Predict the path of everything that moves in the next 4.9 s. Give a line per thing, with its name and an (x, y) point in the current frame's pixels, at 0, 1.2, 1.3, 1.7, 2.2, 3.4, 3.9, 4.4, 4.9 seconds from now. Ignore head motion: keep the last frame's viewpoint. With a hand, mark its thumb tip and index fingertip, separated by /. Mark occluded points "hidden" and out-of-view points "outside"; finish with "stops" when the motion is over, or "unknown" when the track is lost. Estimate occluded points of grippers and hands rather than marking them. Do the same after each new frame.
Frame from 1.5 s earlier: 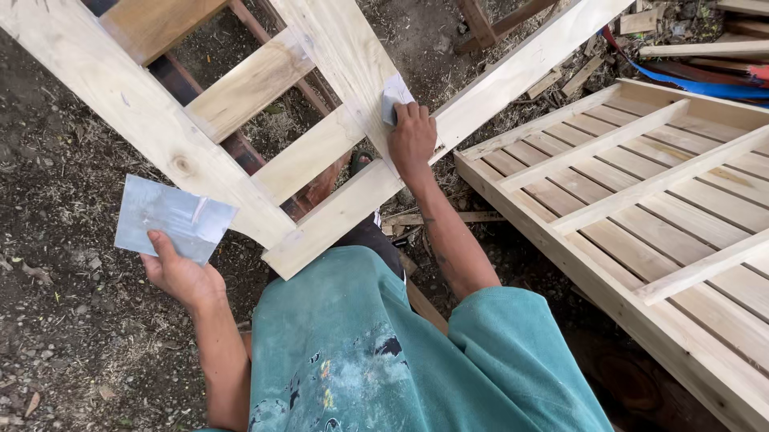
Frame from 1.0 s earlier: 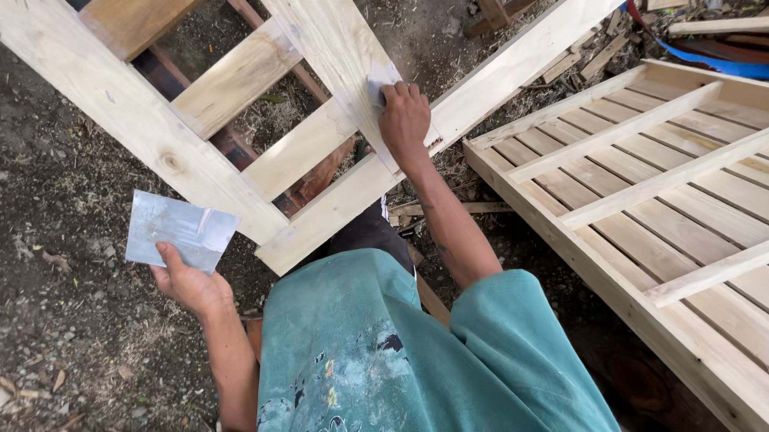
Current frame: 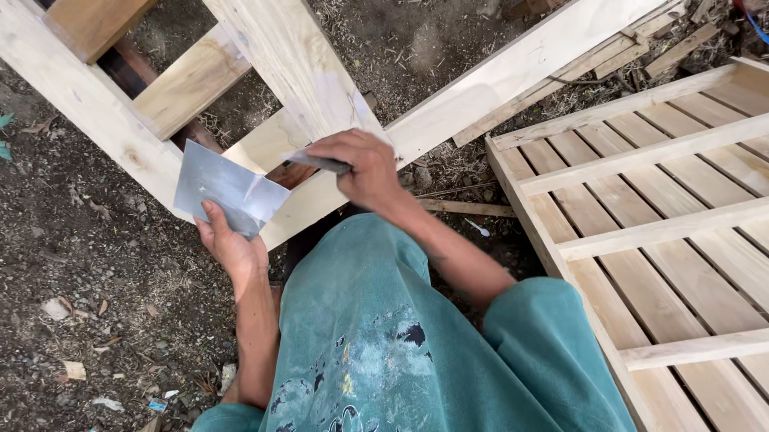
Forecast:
large metal putty scraper plate: (226, 190) (209, 215) (186, 221) (201, 247) (272, 198) outside outside (520, 5) outside
small metal putty scraper blade: (318, 161) (299, 260) (318, 268) (437, 148) (503, 193) outside outside outside outside
left hand: (205, 204)/(196, 188) (199, 243)/(193, 219) (173, 248)/(165, 223) (185, 269)/(181, 247) (257, 213)/(250, 189) outside (454, 3)/(430, 3) (519, 12)/(487, 9) outside
right hand: (342, 161)/(317, 154) (302, 272)/(285, 265) (340, 254)/(315, 250) (453, 163)/(432, 147) (504, 208)/(501, 196) outside outside outside outside

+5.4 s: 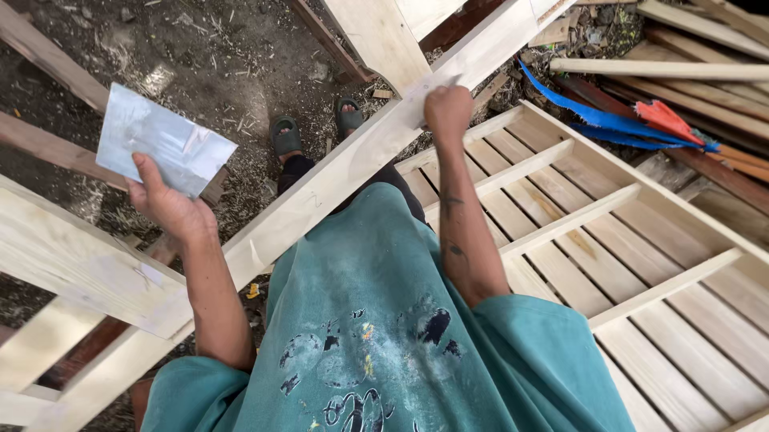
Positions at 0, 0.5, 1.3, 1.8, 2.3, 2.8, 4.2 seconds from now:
large metal putty scraper plate: (160, 142) (115, 154) (128, 137) (125, 138) (184, 168) (278, 160) (463, 88)
small metal putty scraper blade: (442, 89) (412, 30) (402, 61) (428, 76) (461, 95) (501, 118) outside
left hand: (136, 157)/(134, 143) (87, 165)/(83, 151) (99, 147)/(96, 135) (103, 155)/(98, 137) (183, 183)/(177, 169) (269, 173)/(253, 161) (457, 98)/(437, 86)
right hand: (437, 97)/(432, 107) (385, 42)/(386, 47) (409, 57)/(403, 60) (332, 329)/(315, 317) (513, 309)/(483, 299) (504, 126)/(490, 115) outside

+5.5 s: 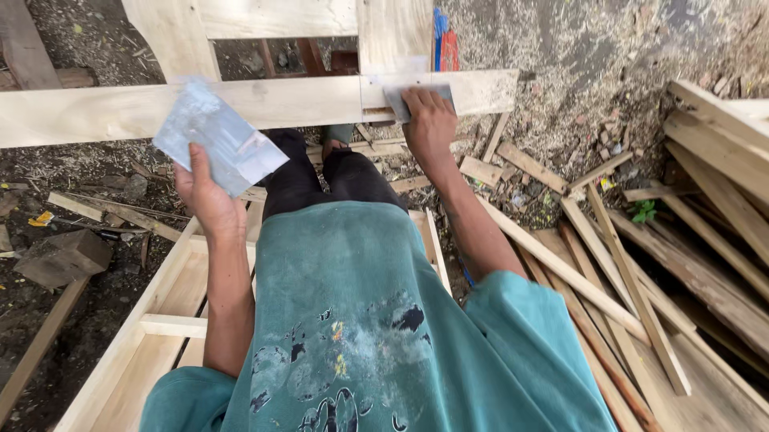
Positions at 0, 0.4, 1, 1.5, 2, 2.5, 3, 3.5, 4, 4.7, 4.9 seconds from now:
large metal putty scraper plate: (216, 139) (287, 112) (175, 83) (175, 133) (156, 115) (184, 125) (194, 130) (267, 95) (223, 86) (33, 49) (16, 21)
small metal putty scraper blade: (417, 101) (364, 147) (390, 99) (381, 79) (390, 114) (406, 113) (411, 90) (360, 149) (375, 113) (391, 9) outside
left hand: (195, 145)/(188, 125) (274, 125)/(275, 110) (153, 99)/(148, 76) (153, 147)/(151, 132) (136, 130)/(129, 116) (159, 138)/(157, 124) (176, 131)/(170, 115) (239, 116)/(234, 87) (209, 117)/(203, 89) outside outside
right hand: (413, 102)/(406, 93) (344, 165)/(341, 142) (388, 112)/(373, 90) (387, 84)/(380, 80) (406, 114)/(400, 113) (405, 130)/(395, 101) (410, 95)/(403, 85) (358, 144)/(347, 144) (367, 110)/(353, 94) (402, 16)/outside (383, 7)/(386, 4)

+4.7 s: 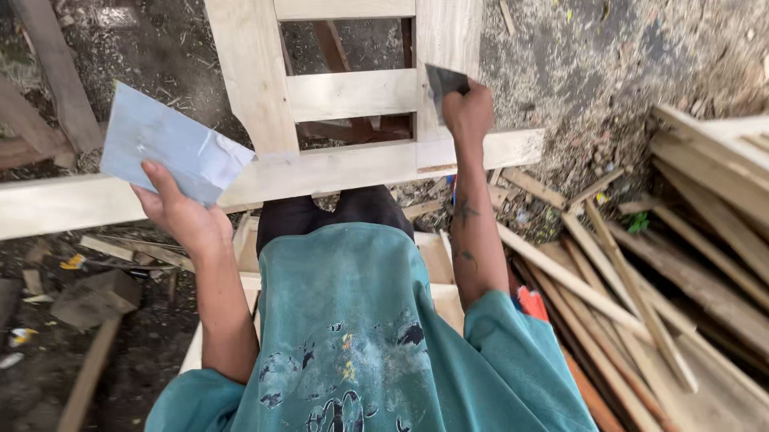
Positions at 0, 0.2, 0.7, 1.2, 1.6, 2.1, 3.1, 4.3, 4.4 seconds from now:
large metal putty scraper plate: (171, 146) (151, 121) (76, 36) (111, 34) (92, 15) (90, 10) (200, 128) (210, 237) (212, 237)
small metal putty scraper blade: (445, 86) (431, 76) (433, 80) (368, 89) (418, 75) (404, 83) (288, 120) (290, 89) (307, 93)
left hand: (147, 166)/(129, 148) (122, 130)/(114, 114) (31, 38)/(33, 22) (69, 27)/(68, 15) (51, 1)/outside (50, 9)/(42, 1) (196, 147)/(197, 132) (207, 261)/(197, 245) (209, 261)/(197, 246)
right hand: (455, 93)/(450, 78) (435, 84)/(437, 80) (439, 98)/(433, 72) (374, 106)/(374, 96) (421, 93)/(427, 82) (403, 101)/(410, 77) (311, 125)/(284, 120) (296, 100)/(287, 102) (306, 108)/(299, 107)

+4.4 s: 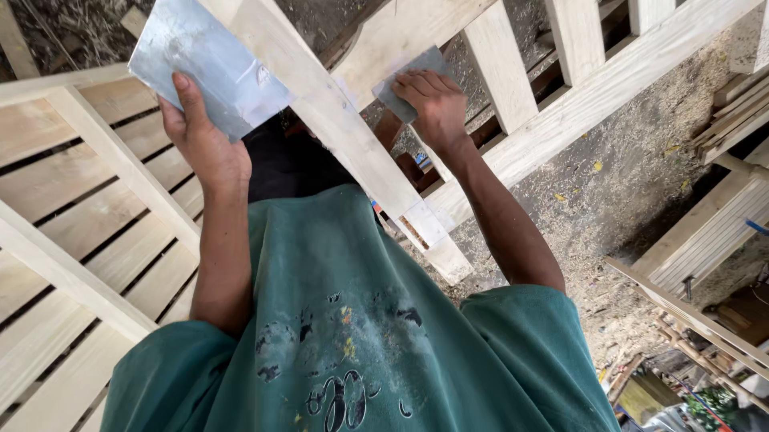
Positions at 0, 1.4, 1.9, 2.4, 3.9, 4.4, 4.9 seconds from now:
large metal putty scraper plate: (207, 66) (213, 59) outside outside outside outside outside
small metal putty scraper blade: (412, 84) (406, 137) (486, 23) (511, 16) (529, 165) (559, 112) (527, 150)
left hand: (180, 81)/(171, 49) (185, 70)/(182, 40) outside outside outside outside outside
right hand: (398, 90)/(394, 83) (416, 124)/(417, 126) (467, 27)/(463, 24) (498, 20)/(494, 21) (522, 141)/(533, 133) (542, 110)/(579, 82) (525, 149)/(528, 153)

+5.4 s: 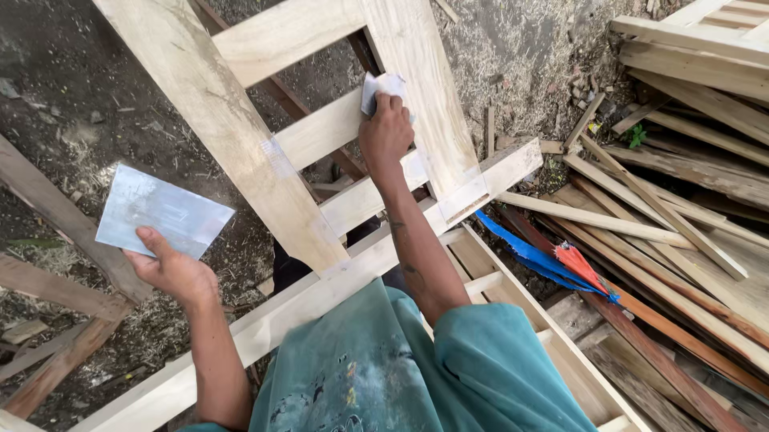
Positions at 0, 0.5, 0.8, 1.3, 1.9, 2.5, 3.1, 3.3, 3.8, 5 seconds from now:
large metal putty scraper plate: (160, 215) (140, 221) (136, 221) (142, 224) (131, 264) (147, 258) (159, 241) (173, 247) (279, 258) (292, 314)
small metal putty scraper blade: (382, 94) (396, 69) (376, 96) (386, 73) (382, 71) (376, 76) (352, 102) (395, 90) (387, 256) (414, 331)
left hand: (143, 230)/(120, 222) (121, 239)/(101, 228) (114, 238)/(96, 228) (117, 246)/(105, 234) (110, 278)/(100, 269) (128, 274)/(118, 262) (137, 265)/(125, 249) (152, 273)/(128, 256) (272, 285)/(249, 265) (289, 359)/(245, 338)
right hand: (380, 113)/(377, 97) (402, 75)/(405, 78) (393, 113)/(382, 91) (379, 97)/(381, 94) (390, 90)/(390, 79) (378, 88)/(384, 78) (367, 123)/(364, 109) (405, 105)/(403, 93) (385, 258)/(376, 253) (438, 319)/(415, 322)

